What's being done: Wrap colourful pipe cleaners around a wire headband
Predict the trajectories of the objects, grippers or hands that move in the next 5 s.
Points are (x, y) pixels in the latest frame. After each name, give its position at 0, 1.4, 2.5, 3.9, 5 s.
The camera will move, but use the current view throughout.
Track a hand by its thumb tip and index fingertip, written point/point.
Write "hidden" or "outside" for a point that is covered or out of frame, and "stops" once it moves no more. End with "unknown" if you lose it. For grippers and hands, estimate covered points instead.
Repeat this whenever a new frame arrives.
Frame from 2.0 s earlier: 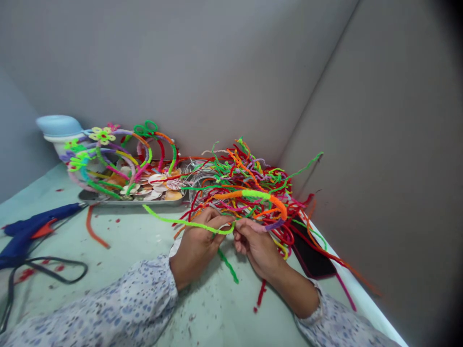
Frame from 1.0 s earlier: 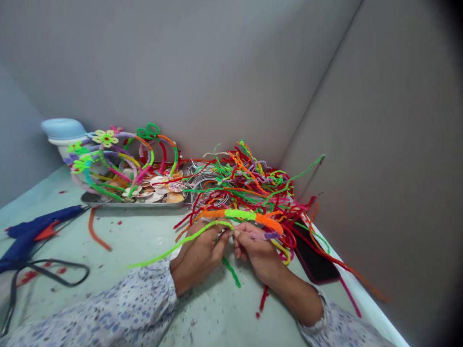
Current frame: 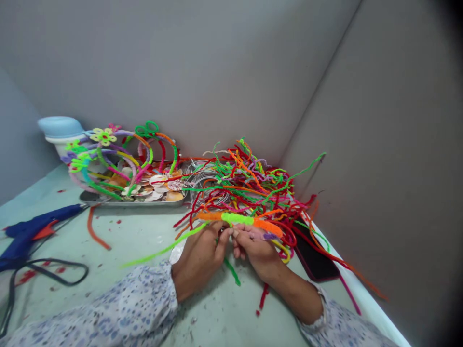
partly wrapped wire headband: (250, 221) (244, 223) (252, 209) (243, 236) (243, 236)
lime green pipe cleaner: (180, 241) (182, 235) (195, 206) (196, 207) (195, 213)
left hand: (230, 230)/(231, 236) (230, 229)/(232, 237) (221, 205)/(225, 204) (227, 232)/(228, 231) (228, 231)/(225, 236)
right hand: (230, 233)/(233, 246) (232, 234)/(233, 246) (234, 234)/(236, 240) stops

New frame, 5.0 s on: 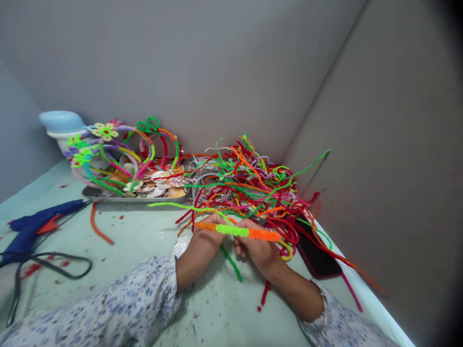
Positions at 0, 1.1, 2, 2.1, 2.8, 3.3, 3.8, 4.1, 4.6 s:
partly wrapped wire headband: (246, 232) (239, 225) (244, 221) (246, 217) (237, 226) (249, 215) (244, 221) (254, 212) (260, 210)
left hand: (230, 228)/(227, 232) (227, 232)/(232, 242) (228, 228)/(226, 238) (228, 223)/(226, 238) (225, 234)/(228, 241) (233, 227)/(235, 234) (228, 229)/(231, 233) (234, 226)/(234, 224) (234, 224)/(236, 223)
right hand: (236, 234)/(236, 236) (236, 234)/(240, 252) (236, 233)/(238, 246) (235, 230)/(237, 244) (238, 237)/(239, 250) (236, 226)/(238, 241) (235, 229)/(237, 246) (237, 226)/(238, 235) (239, 226)/(240, 233)

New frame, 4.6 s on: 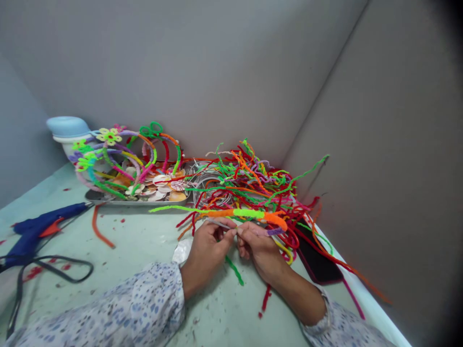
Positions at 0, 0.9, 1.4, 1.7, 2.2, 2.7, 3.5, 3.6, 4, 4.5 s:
partly wrapped wire headband: (260, 215) (259, 222) (260, 225) (258, 213) (257, 220) (258, 219) (249, 216) (246, 221) (242, 221) (238, 223)
lime green pipe cleaner: (197, 211) (200, 213) (201, 213) (203, 216) (200, 220) (197, 225) stops
left hand: (235, 229)/(236, 227) (237, 229)/(247, 229) (237, 228)/(247, 234) (234, 228)/(240, 227) (237, 227)/(248, 229) (238, 228)/(247, 226) (236, 227)/(242, 228) (235, 226)/(241, 228) (234, 226)/(238, 232) (232, 227)/(235, 234)

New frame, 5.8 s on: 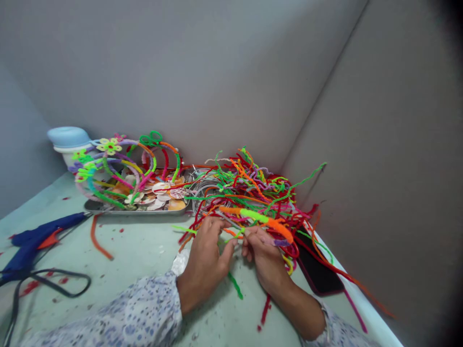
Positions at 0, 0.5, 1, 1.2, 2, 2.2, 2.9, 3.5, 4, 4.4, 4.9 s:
partly wrapped wire headband: (265, 220) (285, 201) (264, 221) (253, 226) (223, 248) (258, 233) (269, 212) (264, 218) (255, 231) (249, 238) (247, 241)
lime green pipe cleaner: (195, 232) (205, 229) (199, 235) (198, 232) (195, 232) (201, 241) (194, 244) (196, 226) (194, 229) (204, 213) (206, 209)
left hand: (232, 239)/(233, 229) (248, 256)/(243, 263) (236, 235)/(237, 253) (236, 236)/(237, 259) (234, 243)/(227, 259) (241, 246)/(242, 251) (236, 237)/(236, 234) (234, 237)/(236, 242) (230, 237)/(232, 241) (231, 242)/(236, 251) (230, 242)/(232, 246)
right hand: (246, 232)/(245, 242) (250, 229)/(251, 237) (238, 237)/(238, 246) (238, 239)/(236, 251) (236, 244)/(236, 247) (241, 237)/(241, 247) (240, 235)/(241, 245) (239, 238)/(240, 248) (237, 241)/(236, 255) (236, 242)/(236, 253) (237, 245)/(237, 250)

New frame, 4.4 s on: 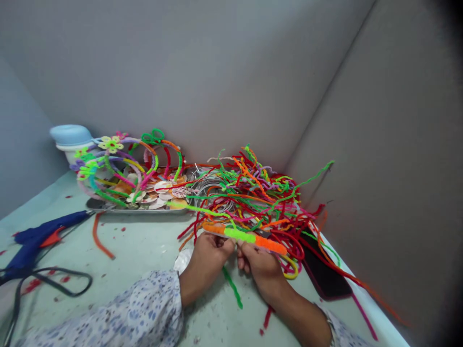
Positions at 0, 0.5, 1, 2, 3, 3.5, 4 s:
lime green pipe cleaner: (207, 212) (209, 208) (207, 217) (205, 226) (206, 222) stops
left hand: (235, 243)/(239, 252) (233, 242)/(235, 246) (230, 244)/(230, 244) (229, 246)/(229, 254) (233, 243)/(234, 254) (237, 238)/(242, 247) (233, 241)/(233, 249)
right hand: (239, 243)/(239, 254) (241, 245)/(240, 251) (239, 246)/(240, 250) (237, 248)/(238, 265) (241, 247)/(240, 254) (240, 241)/(240, 257) (239, 243)/(240, 251)

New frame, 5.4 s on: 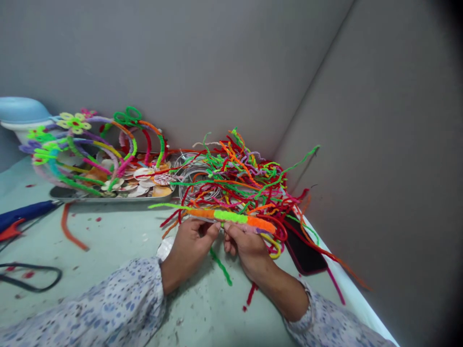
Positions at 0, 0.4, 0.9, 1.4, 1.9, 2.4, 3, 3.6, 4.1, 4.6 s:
partly wrapped wire headband: (245, 219) (239, 221) (236, 228) (227, 228) (226, 240) (226, 229) (268, 201) (250, 209) (226, 227) (206, 245)
lime green pipe cleaner: (188, 209) (185, 213) (184, 217) (185, 218) (186, 219) (185, 219) (201, 210) (186, 220) (184, 214) (182, 218)
left hand: (221, 224)/(224, 233) (219, 224)/(223, 232) (216, 226)/(219, 236) (215, 225)/(221, 228) (219, 222)/(226, 223) (217, 225)/(222, 229) (233, 238)/(232, 249) (222, 225)/(226, 238) (220, 228)/(218, 240) (220, 232)/(215, 248)
right hand: (226, 225)/(225, 241) (226, 226)/(227, 238) (227, 226)/(227, 229) (225, 225)/(227, 230) (227, 222)/(228, 228) (224, 222)/(223, 225) (239, 214)/(237, 222) (226, 224)/(226, 232) (224, 227)/(225, 234) (225, 231)/(225, 235)

